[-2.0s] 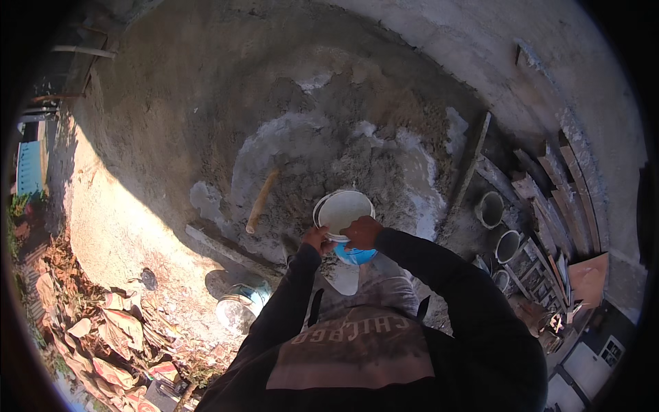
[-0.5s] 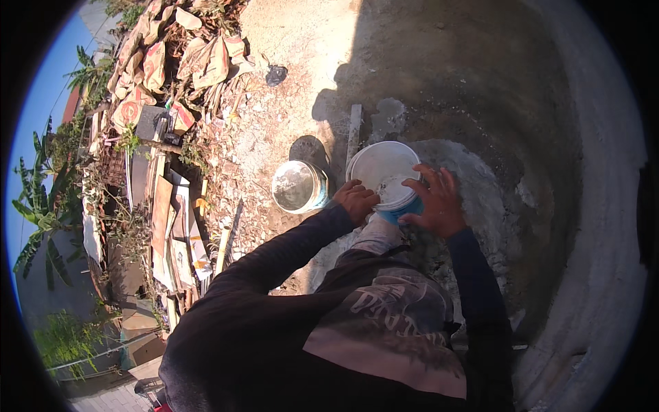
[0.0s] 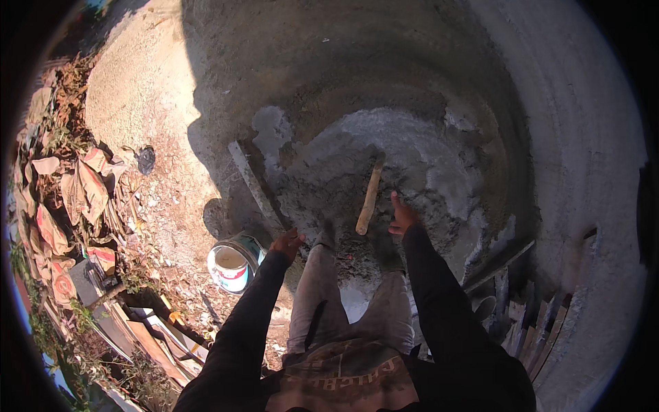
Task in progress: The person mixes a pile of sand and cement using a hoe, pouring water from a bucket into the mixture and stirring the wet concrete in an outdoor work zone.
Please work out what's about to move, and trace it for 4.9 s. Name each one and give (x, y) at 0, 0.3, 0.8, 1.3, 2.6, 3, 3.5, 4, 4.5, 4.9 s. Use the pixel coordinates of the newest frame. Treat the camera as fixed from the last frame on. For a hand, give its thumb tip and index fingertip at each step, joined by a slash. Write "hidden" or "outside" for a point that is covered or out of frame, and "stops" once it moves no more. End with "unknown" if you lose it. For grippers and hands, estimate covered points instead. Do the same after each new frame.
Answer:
wooden-handled hoe: (372, 191) (388, 184) (469, 180) (448, 165) (436, 151) (429, 196) (428, 146) (449, 121) (414, 164) (405, 135)
left hand: (299, 241)/(291, 229) (375, 249)/(371, 246) (401, 230)/(393, 222) (389, 225)/(382, 217) (394, 210)/(384, 205) (374, 275)/(366, 270) (381, 217)/(373, 210) (381, 185)/(375, 175) (367, 243)/(362, 235) (372, 213)/(363, 208)
right hand: (391, 195)/(394, 207) (373, 188)/(371, 194) (455, 174)/(455, 176) (433, 168)/(434, 168) (425, 149)/(426, 152) (418, 200)/(421, 199) (415, 150)/(415, 151) (437, 118)/(440, 118) (400, 167)/(404, 166) (392, 140)/(392, 143)

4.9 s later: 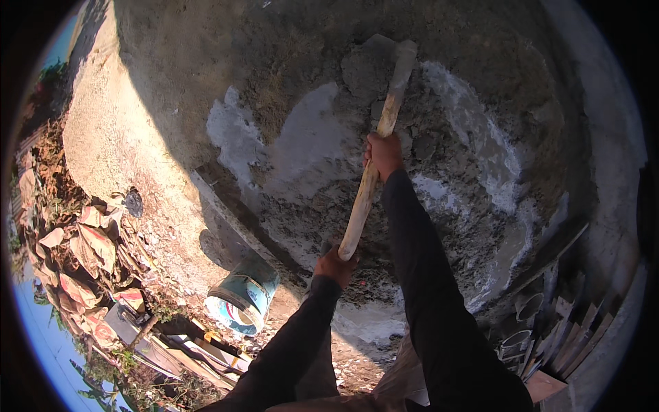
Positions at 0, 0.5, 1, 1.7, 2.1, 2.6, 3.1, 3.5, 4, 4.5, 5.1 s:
wooden-handled hoe: (387, 124) (419, 89) (339, 220) (343, 246) (429, 117) (478, 253) (404, 240) (373, 100) (375, 258) (357, 255) (298, 182)
left hand: (356, 257)/(344, 248) (332, 218)/(324, 205) (346, 330)/(337, 320) (355, 364)/(345, 358) (422, 262)/(413, 264) (403, 341)/(395, 331) (380, 373)/(370, 373) (378, 285)/(367, 289) (358, 390)/(348, 384) (367, 385)/(357, 381) (376, 306)/(371, 305)
right hand: (369, 133)/(372, 136) (371, 91)/(380, 91) (309, 253)/(319, 242) (328, 285)/(339, 269) (411, 123)/(419, 122) (484, 289)/(491, 269) (389, 267)/(396, 260) (357, 124)/(369, 119) (352, 294)/(360, 285) (343, 274)/(347, 275) (294, 193)/(309, 183)

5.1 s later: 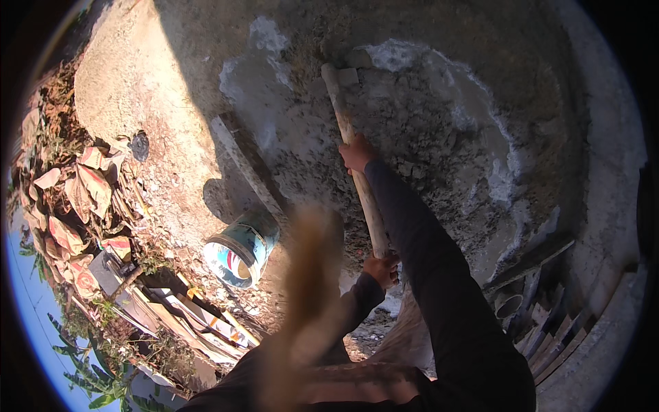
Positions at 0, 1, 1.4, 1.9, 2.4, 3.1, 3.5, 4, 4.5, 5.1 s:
wooden-handled hoe: (348, 136) (380, 199) (438, 84) (463, 217) (465, 137) (538, 208) (488, 204) (547, 152) (460, 231) (471, 218)
left hand: (397, 258)/(390, 258) (375, 323)/(364, 318) (422, 216)/(414, 214) (390, 326)/(379, 316) (415, 248)/(406, 246) (436, 266)/(429, 254) (426, 273)/(420, 260) (460, 210)/(455, 196) (394, 310)/(388, 297) (395, 305)/(387, 291)
right hand: (341, 145)/(353, 141) (368, 212)/(373, 213) (422, 91)/(431, 95) (462, 241)/(462, 233) (449, 135)/(451, 137) (544, 223)/(545, 216) (482, 204)/(481, 202) (546, 152)/(543, 154) (458, 247)/(460, 241) (463, 219)/(460, 222)

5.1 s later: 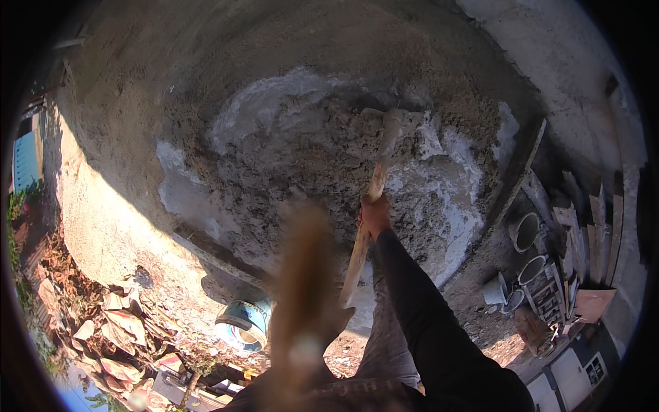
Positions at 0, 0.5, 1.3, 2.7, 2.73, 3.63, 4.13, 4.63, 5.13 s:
wooden-handled hoe: (376, 187) (476, 111) (438, 96) (348, 200) (345, 176) (340, 237) (290, 117) (315, 228) (223, 135)
left hand: (354, 310)/(342, 300) (408, 223)/(397, 216) (387, 213)/(377, 205) (350, 313)/(342, 308) (345, 293)/(337, 288) (362, 354)/(352, 345) (336, 223)/(331, 223) (334, 359)/(329, 353) (276, 255)/(270, 250)
right hand: (362, 196)/(367, 199) (463, 111)/(467, 113) (423, 96)/(430, 99) (316, 222)/(327, 216) (311, 193)/(324, 185) (325, 252)/(334, 247) (292, 123)/(303, 118) (304, 241)/(310, 242) (217, 152)/(225, 150)

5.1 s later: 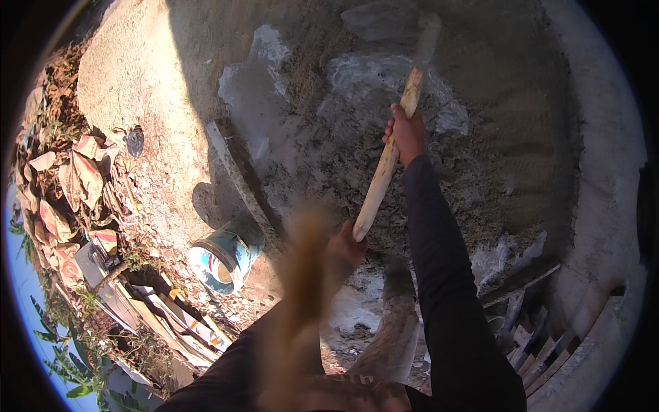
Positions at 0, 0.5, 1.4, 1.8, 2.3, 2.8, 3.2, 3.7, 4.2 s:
wooden-handled hoe: (409, 103) (413, 209) (433, 229) (419, 297) (396, 269) (520, 331) (487, 369) (471, 364) (508, 233)
left hand: (361, 243)/(353, 231) (368, 320)/(357, 312) (379, 317)/(370, 304) (306, 363)/(304, 347) (357, 366)/(352, 359) (396, 407)/(393, 381) (408, 379)/(409, 357) (450, 398)/(448, 380) (446, 276)/(442, 262)
right hand: (391, 111)/(391, 113) (405, 214)/(402, 218) (422, 230)/(422, 229) (406, 305)/(413, 302) (381, 270)/(392, 264) (497, 312)/(495, 305) (465, 380)/(461, 376) (453, 372)/(449, 370) (498, 236)/(499, 239)

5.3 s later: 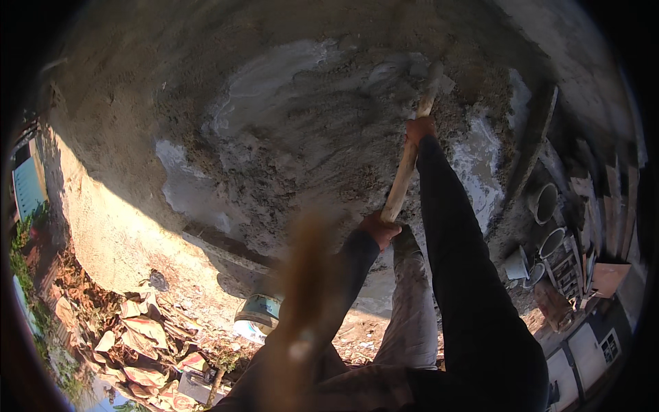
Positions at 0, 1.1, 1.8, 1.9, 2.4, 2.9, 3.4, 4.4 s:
wooden-handled hoe: (421, 118) (370, 96) (362, 235) (372, 185) (341, 269) (362, 210) (414, 190) (349, 220)
left hand: (405, 225)/(398, 218) (379, 214)/(372, 212) (340, 339)/(331, 328) (348, 322)/(336, 308) (350, 372)/(344, 358) (374, 336)/(367, 323) (382, 333)/(372, 318) (280, 322)/(263, 325)
right hand: (411, 121)/(417, 124) (363, 98)/(375, 97) (338, 257)/(355, 246) (351, 213)/(370, 199) (338, 259)/(345, 256) (362, 211)/(369, 210) (395, 196)/(402, 192) (345, 222)/(355, 223)

